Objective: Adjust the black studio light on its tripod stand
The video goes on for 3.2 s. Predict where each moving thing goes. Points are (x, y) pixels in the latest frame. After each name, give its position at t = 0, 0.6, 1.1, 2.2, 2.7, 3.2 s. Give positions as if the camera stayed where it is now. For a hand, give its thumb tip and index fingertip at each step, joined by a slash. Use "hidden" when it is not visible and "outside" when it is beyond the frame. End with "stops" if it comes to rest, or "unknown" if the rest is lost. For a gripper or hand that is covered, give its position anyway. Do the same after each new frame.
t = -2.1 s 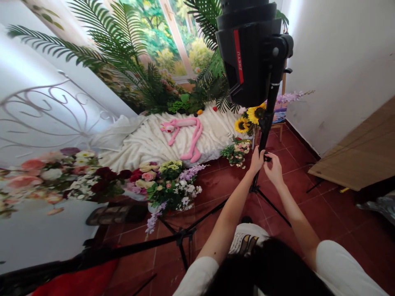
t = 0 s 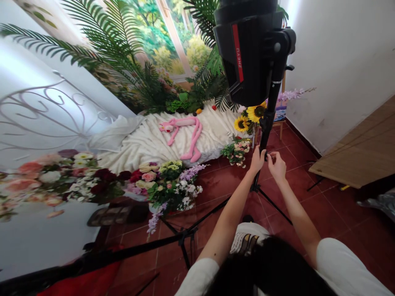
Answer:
left hand: (264, 149)/(263, 147) (265, 149)/(264, 147) (263, 157)/(261, 148) (99, 259)/(110, 253) outside unknown
right hand: (268, 155)/(270, 156) (269, 153)/(274, 155) (267, 158)/(268, 161) (133, 243)/(138, 237) (87, 253)/(92, 220) (82, 253)/(74, 249)

